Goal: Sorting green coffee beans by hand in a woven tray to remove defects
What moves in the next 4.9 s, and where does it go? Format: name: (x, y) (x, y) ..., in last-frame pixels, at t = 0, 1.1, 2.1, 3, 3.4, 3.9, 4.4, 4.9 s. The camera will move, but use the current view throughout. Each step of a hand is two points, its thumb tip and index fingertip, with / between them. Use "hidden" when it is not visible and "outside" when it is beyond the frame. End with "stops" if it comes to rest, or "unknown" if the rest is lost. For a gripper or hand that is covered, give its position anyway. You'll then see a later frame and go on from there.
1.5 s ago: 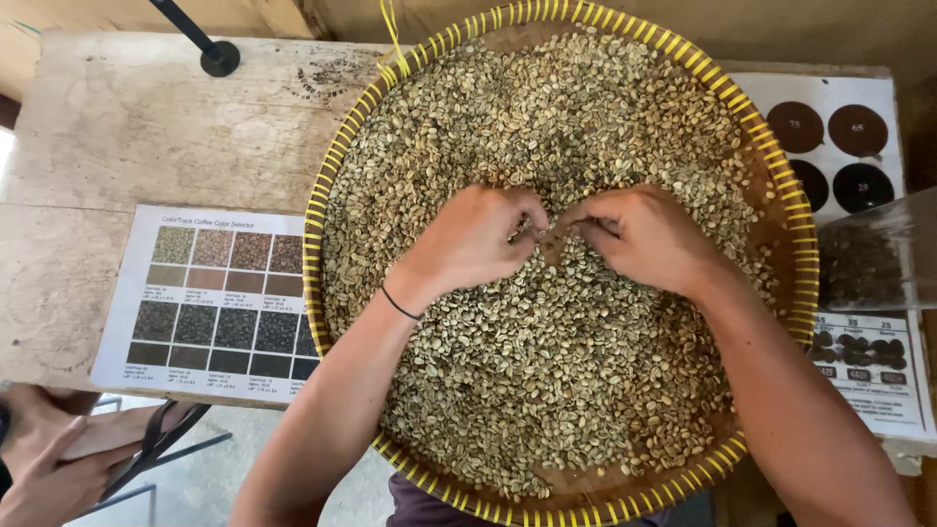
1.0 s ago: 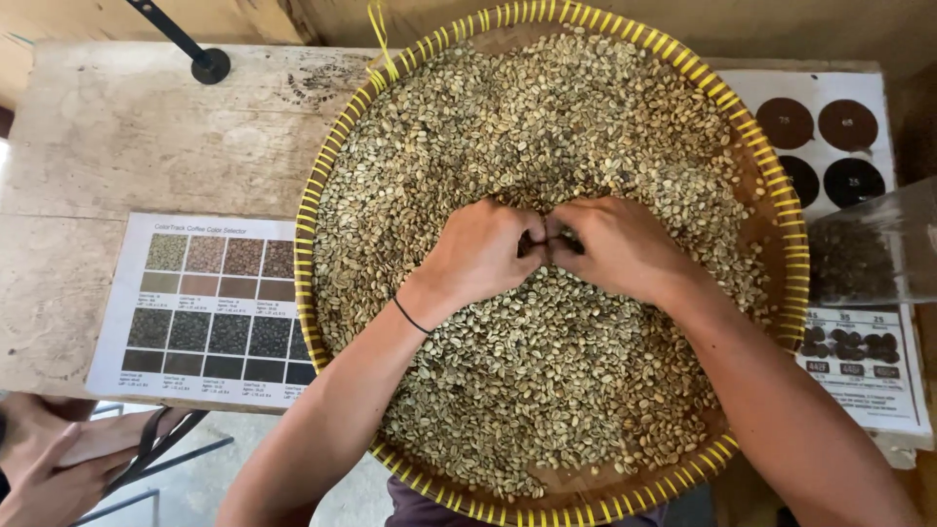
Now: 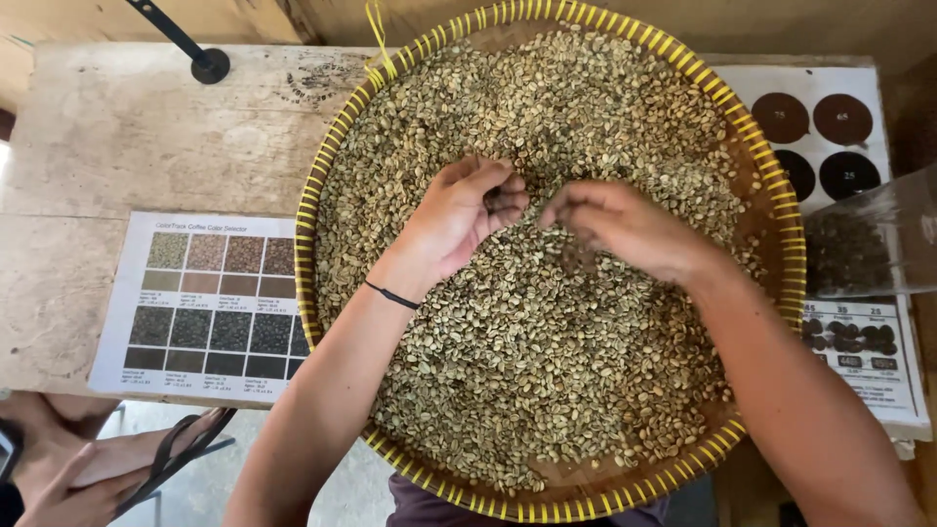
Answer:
left hand: (503, 165)/(513, 171) (562, 264)/(570, 265) (539, 269)/(544, 270) (502, 194)/(520, 195) (502, 195)/(520, 200) (500, 205)/(517, 217) (513, 289)/(520, 291) (501, 249)/(510, 250)
right hand: (571, 220)/(544, 228) (610, 210)/(604, 213) (597, 254)/(586, 244) (575, 256)/(558, 250) (548, 260)/(529, 267) (539, 280)/(522, 270) (582, 239)/(548, 238) (546, 289)/(537, 280)

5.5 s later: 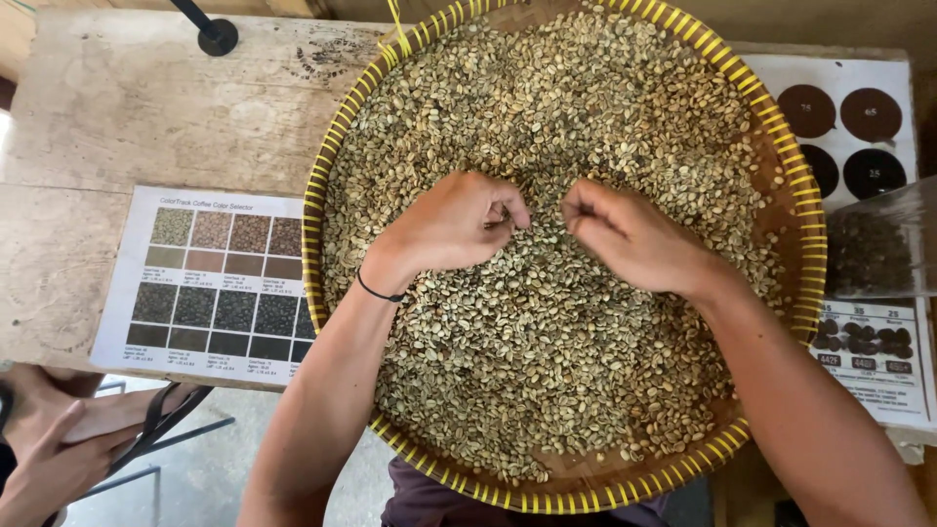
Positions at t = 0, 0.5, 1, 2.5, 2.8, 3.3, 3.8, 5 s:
left hand: (511, 231)/(525, 227) (519, 252)/(527, 245) (507, 169)/(516, 177) (513, 139)/(544, 182) (492, 137)/(507, 183) (470, 132)/(471, 190) (446, 213)/(459, 242) (453, 271)/(457, 268)
right hand: (582, 227)/(565, 227) (585, 217)/(563, 232) (532, 296)/(520, 280) (547, 215)/(521, 226) (537, 198)/(515, 202) (478, 282)/(464, 274) (499, 265)/(491, 257) (502, 272)/(490, 269)

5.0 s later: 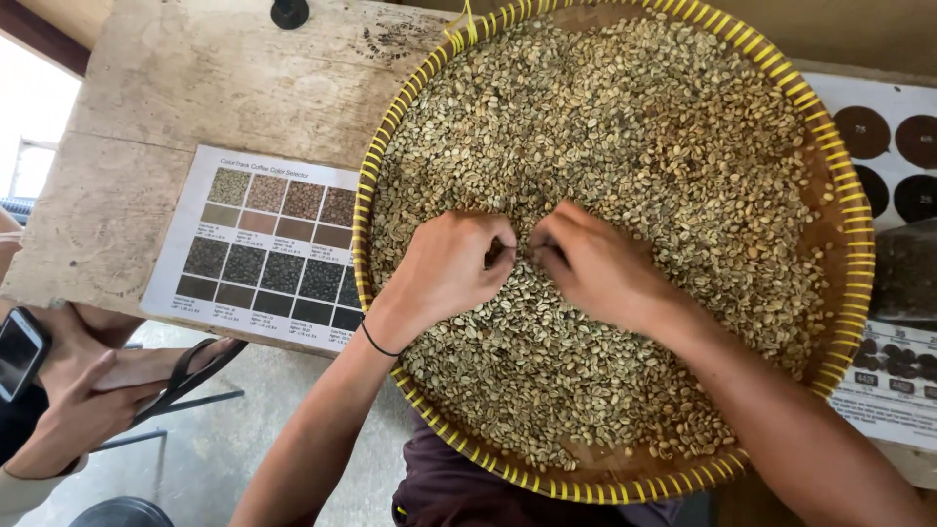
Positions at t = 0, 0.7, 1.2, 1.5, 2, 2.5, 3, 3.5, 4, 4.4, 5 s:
left hand: (507, 254)/(510, 252) (520, 187)/(530, 206) (521, 178)/(532, 202) (544, 179)/(556, 228) (518, 144)/(540, 189) (544, 198)/(554, 203) (533, 238)/(541, 235) (529, 249)/(530, 244) (523, 247)/(530, 244) (549, 205)/(561, 209) (553, 198)/(562, 196)
right hand: (553, 260)/(540, 257) (568, 221)/(553, 209) (559, 260)/(549, 248) (572, 225)/(551, 218) (590, 212)/(562, 172) (604, 227)/(587, 217) (584, 245)/(576, 235) (585, 245)/(582, 243) (585, 250)/(584, 247) (595, 219)/(589, 216) (596, 247)/(587, 242)

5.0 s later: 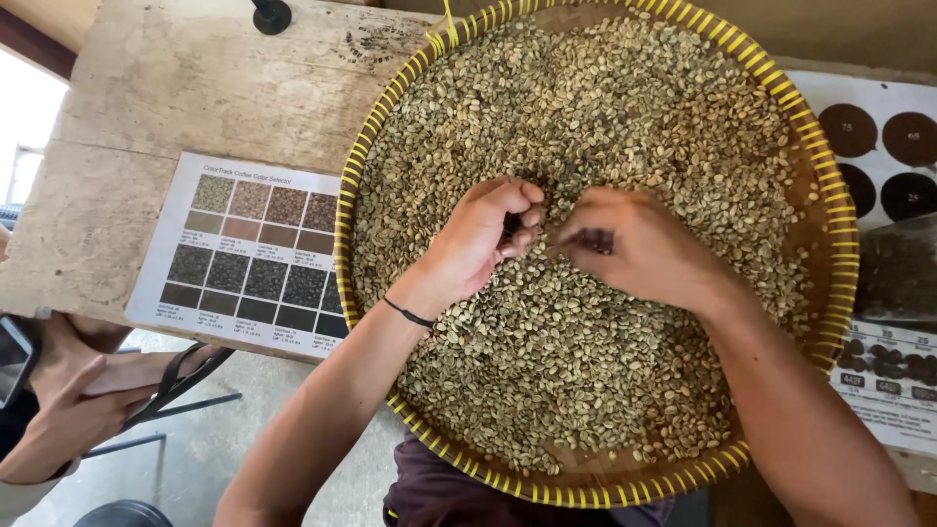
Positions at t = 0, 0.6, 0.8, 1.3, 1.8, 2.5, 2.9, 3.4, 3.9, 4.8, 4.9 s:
left hand: (528, 200)/(537, 198) (520, 185)/(533, 198) (521, 182)/(529, 216) (509, 180)/(506, 212) (495, 158)/(505, 211) (495, 186)/(504, 184) (505, 193)/(504, 187) (531, 229)/(529, 210) (543, 236)/(554, 237) (552, 237)/(555, 231) (559, 242)/(562, 235)
right hand: (572, 249)/(564, 244) (573, 219)/(574, 217) (563, 217)/(546, 207) (538, 277)/(536, 263) (610, 175)/(570, 155) (584, 268)/(570, 257) (623, 257)/(610, 241) (603, 252)/(585, 247) (599, 240)/(582, 232) (595, 258)/(579, 233) (618, 228)/(600, 219)

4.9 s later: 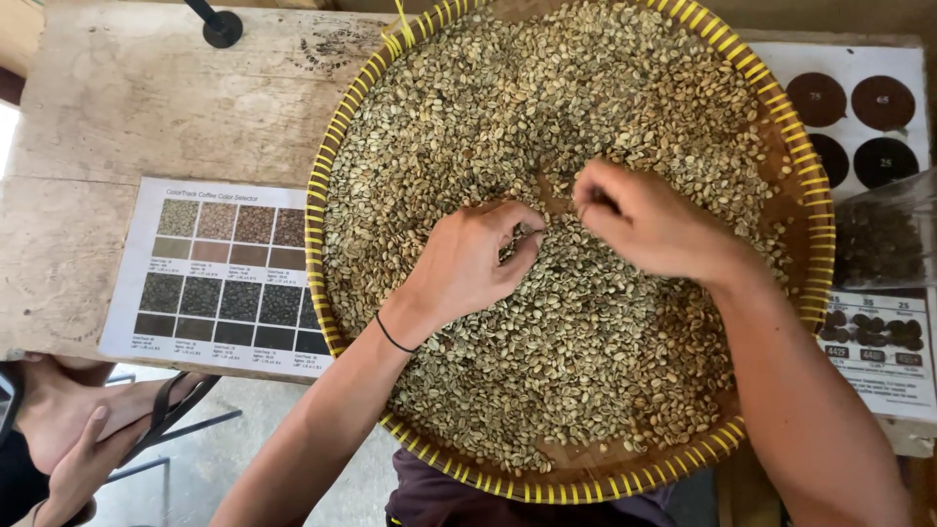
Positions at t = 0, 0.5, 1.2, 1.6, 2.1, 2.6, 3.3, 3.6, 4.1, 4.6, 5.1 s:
handful of dark defective coffee beans: hidden hidden hidden (503, 196) hidden hidden (534, 215) (518, 204) hidden hidden hidden
left hand: (535, 240)/(538, 233) (600, 261)/(609, 251) (551, 158)/(561, 176) (528, 165)/(544, 161) (549, 200)/(581, 209) (593, 252)/(595, 244) (554, 181)/(562, 192) (542, 179)/(558, 182) (541, 186)/(552, 175) (553, 188)/(555, 184) (557, 171)/(554, 170)
right hand: (594, 221)/(576, 213) (636, 170)/(614, 196) (611, 233)/(598, 228) (594, 240)/(590, 228) (627, 205)/(618, 197) (645, 184)/(620, 206) (602, 236)/(588, 227) (629, 194)/(612, 190) (576, 181)/(574, 178) (595, 181)/(594, 172) (588, 177)/(586, 167)

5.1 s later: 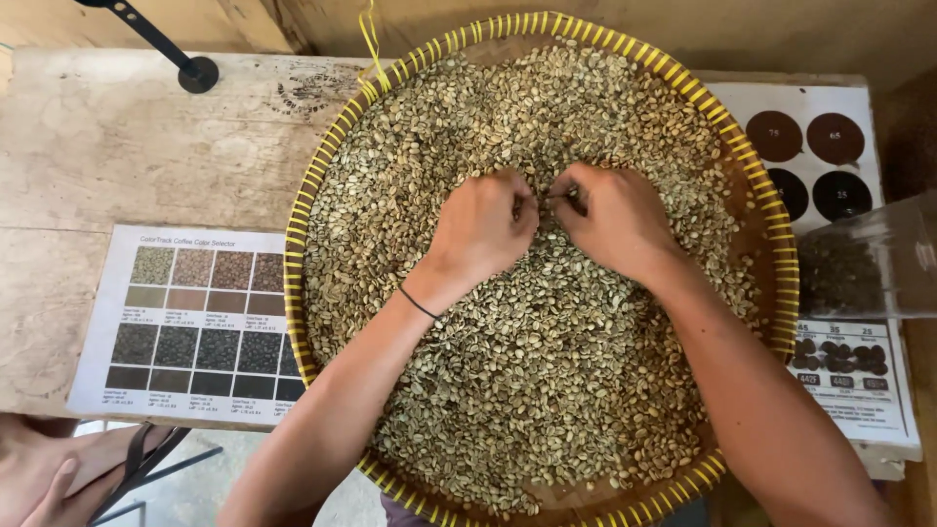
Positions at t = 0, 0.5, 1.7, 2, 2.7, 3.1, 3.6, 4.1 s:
left hand: (530, 212)/(528, 209) (502, 175)/(504, 176) (530, 239)/(534, 241) (508, 175)/(517, 184) (506, 190)/(516, 201) (510, 220)/(517, 215) (503, 195)/(509, 199) (494, 157)/(507, 173)
right hand: (560, 217)/(558, 207) (562, 210)/(550, 219) (572, 208)/(572, 208) (597, 193)/(580, 191) (558, 229)/(556, 225) (566, 212)/(564, 205) (548, 212)/(527, 210) (527, 229)/(527, 221)

